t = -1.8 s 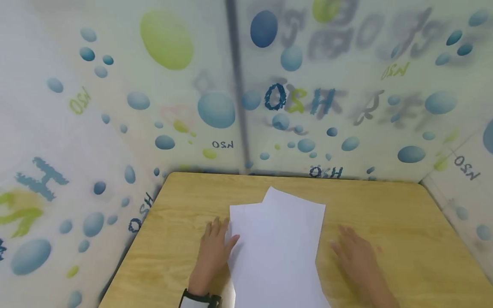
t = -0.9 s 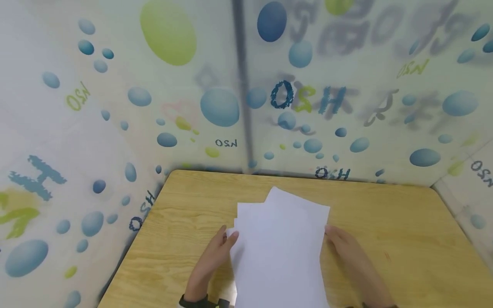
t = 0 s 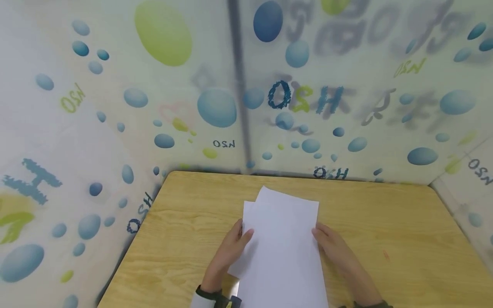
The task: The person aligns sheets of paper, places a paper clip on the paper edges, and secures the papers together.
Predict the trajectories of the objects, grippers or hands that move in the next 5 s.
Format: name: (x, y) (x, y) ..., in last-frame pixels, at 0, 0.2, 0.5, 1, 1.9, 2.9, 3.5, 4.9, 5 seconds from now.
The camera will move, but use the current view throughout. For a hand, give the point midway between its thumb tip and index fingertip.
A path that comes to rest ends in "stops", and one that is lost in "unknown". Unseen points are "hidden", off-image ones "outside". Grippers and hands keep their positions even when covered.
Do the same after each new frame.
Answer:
left hand: (241, 225) (236, 229) (228, 245) (240, 259) (236, 271) (241, 225) (237, 229) stops
right hand: (312, 228) (316, 231) (324, 250) (319, 262) unknown

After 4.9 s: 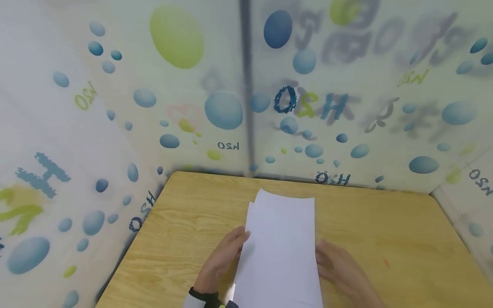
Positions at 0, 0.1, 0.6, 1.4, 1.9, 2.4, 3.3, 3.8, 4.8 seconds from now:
stack of white paper sheets: (280, 254) (280, 254) (284, 250) (300, 217) (309, 207) (309, 206) (305, 212) (305, 216) (299, 213)
left hand: (242, 231) (243, 231) (258, 237) (262, 213) (270, 218) (275, 219) (274, 218) (271, 220) (268, 219)
right hand: (313, 245) (311, 244) (307, 244) (326, 222) (323, 221) (319, 219) (312, 223) (311, 227) (309, 228)

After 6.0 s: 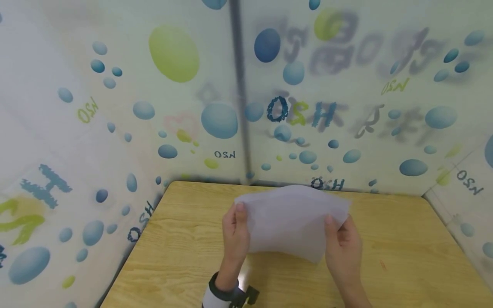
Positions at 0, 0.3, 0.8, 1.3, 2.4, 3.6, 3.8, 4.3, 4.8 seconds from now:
stack of white paper sheets: (288, 223) (288, 223) (289, 218) (290, 217) (292, 214) (294, 217) stops
left hand: (243, 210) (245, 205) (244, 205) (245, 202) (249, 193) (248, 196) stops

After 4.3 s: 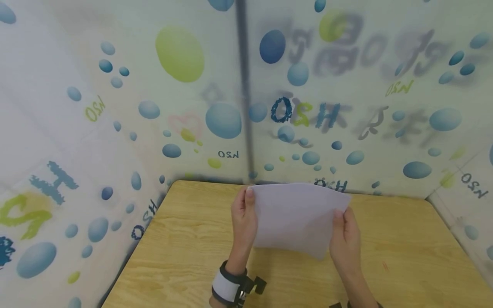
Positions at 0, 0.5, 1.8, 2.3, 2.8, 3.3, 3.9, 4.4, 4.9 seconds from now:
stack of white paper sheets: (296, 220) (297, 219) (295, 246) (296, 258) (296, 263) stops
left hand: (252, 194) (251, 197) (253, 200) (259, 210) (261, 217) stops
right hand: (333, 209) (333, 210) (333, 217) (329, 226) (327, 231) (326, 228) stops

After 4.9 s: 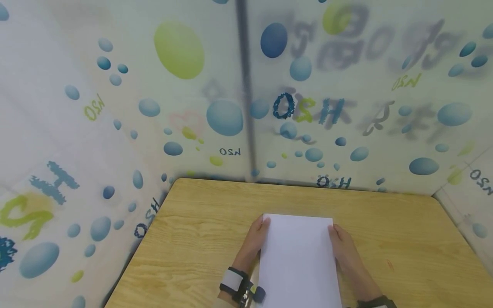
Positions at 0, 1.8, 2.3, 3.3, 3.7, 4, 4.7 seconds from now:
small pink paper clip: (391, 266) (390, 263) (386, 262) (326, 223) (295, 214) (284, 211) (271, 212)
right hand: (328, 224) (391, 267) (384, 264) (324, 226) (293, 214) (281, 210) (269, 211)

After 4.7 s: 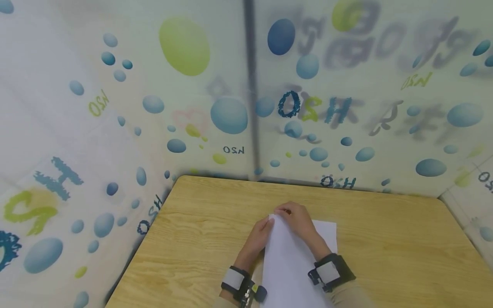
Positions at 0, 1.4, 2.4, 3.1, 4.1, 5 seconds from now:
right hand: (273, 211) (270, 211) (272, 213) (271, 215) (282, 211) (330, 223)

